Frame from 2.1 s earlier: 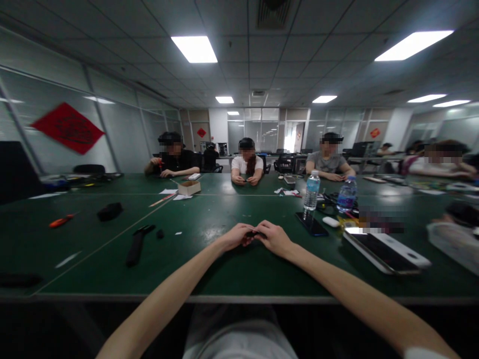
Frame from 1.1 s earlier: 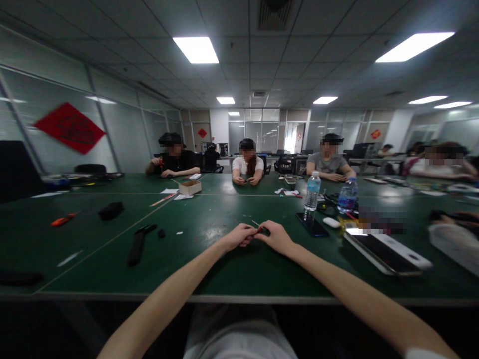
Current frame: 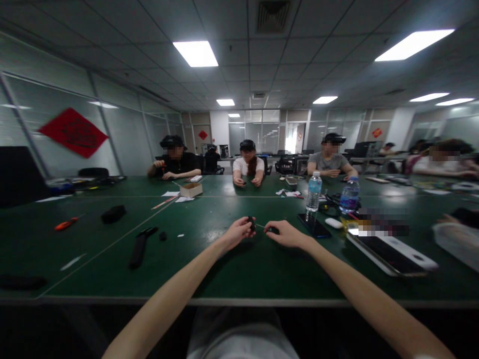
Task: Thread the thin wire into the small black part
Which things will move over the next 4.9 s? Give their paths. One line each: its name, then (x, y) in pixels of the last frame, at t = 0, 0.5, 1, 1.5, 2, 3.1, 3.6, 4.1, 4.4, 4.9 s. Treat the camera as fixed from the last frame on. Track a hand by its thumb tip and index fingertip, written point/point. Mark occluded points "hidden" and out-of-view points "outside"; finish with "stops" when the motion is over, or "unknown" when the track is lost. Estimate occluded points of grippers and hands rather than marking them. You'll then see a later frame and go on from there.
small screwdriver with dark teal handle: (271, 229) (271, 233) (266, 235) (278, 215) (300, 212) (282, 223) (266, 227) stops
left hand: (253, 223)/(255, 219) (254, 225)/(256, 223) (253, 227)/(255, 227) (252, 225)/(253, 227) (255, 228)/(254, 229) (257, 234)/(254, 230) (261, 238)/(260, 230) stops
right hand: (270, 234)/(266, 232) (271, 237)/(266, 236) (266, 237)/(262, 240) (277, 216)/(276, 221) (298, 215)/(298, 215) (281, 228)/(280, 224) (264, 231)/(262, 230) stops

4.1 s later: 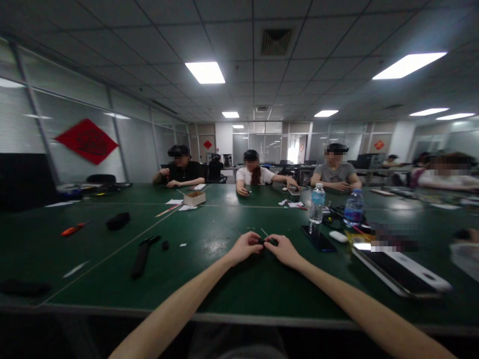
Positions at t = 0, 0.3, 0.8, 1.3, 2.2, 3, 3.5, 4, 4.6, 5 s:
small black part: (258, 242) (259, 243) (259, 243) (258, 246) (255, 250) (255, 241) (251, 233) (253, 234) (253, 236) (256, 240)
left hand: (264, 248)/(262, 240) (264, 248)/(263, 240) (264, 247)/(263, 240) (261, 241)/(262, 239) (262, 245)/(264, 247) (258, 236)/(259, 237) (254, 232)/(255, 231) (255, 235)/(258, 231) (255, 237)/(257, 236) (257, 238)/(258, 239)
right hand: (267, 243)/(265, 243) (267, 245)/(266, 243) (268, 245)/(267, 242) (268, 248)/(264, 243) (266, 256)/(257, 250) (271, 240)/(270, 237) (270, 248)/(266, 246) (271, 249)/(266, 248) (268, 248)/(265, 251) (275, 234)/(272, 240)

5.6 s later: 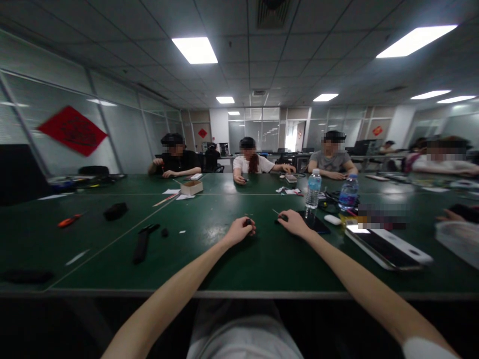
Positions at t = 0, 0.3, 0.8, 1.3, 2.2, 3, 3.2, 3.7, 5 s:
small screwdriver with dark teal handle: (282, 216) (278, 222) (268, 226) (270, 220) (268, 224) (267, 224) (267, 224) (267, 224) (259, 239)
left hand: (253, 228)/(255, 224) (251, 230)/(255, 223) (250, 228)/(257, 224) (257, 231)/(259, 225) (264, 233)/(262, 230) (258, 225)/(260, 229) (258, 227)/(259, 231) (262, 228)/(261, 234) (251, 217)/(256, 223)
right hand: (281, 219)/(281, 217) (277, 225)/(278, 223) (268, 229)/(264, 227) (263, 230)/(264, 224) (263, 228)/(262, 226) (262, 234)/(255, 228) (261, 235)/(254, 229) (262, 232)/(263, 228) (301, 218)/(316, 212)

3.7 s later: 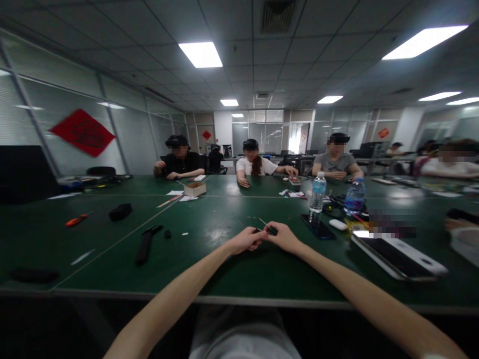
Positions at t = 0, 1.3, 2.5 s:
small black part: (257, 233) (249, 224) (251, 227)
small screwdriver with dark teal handle: (270, 228) (262, 243) (262, 243)
left hand: (266, 232)/(264, 239) (255, 220)/(259, 226) (257, 222)/(260, 228)
right hand: (265, 236)/(266, 232) (306, 222)/(320, 216) (322, 227)/(323, 218)

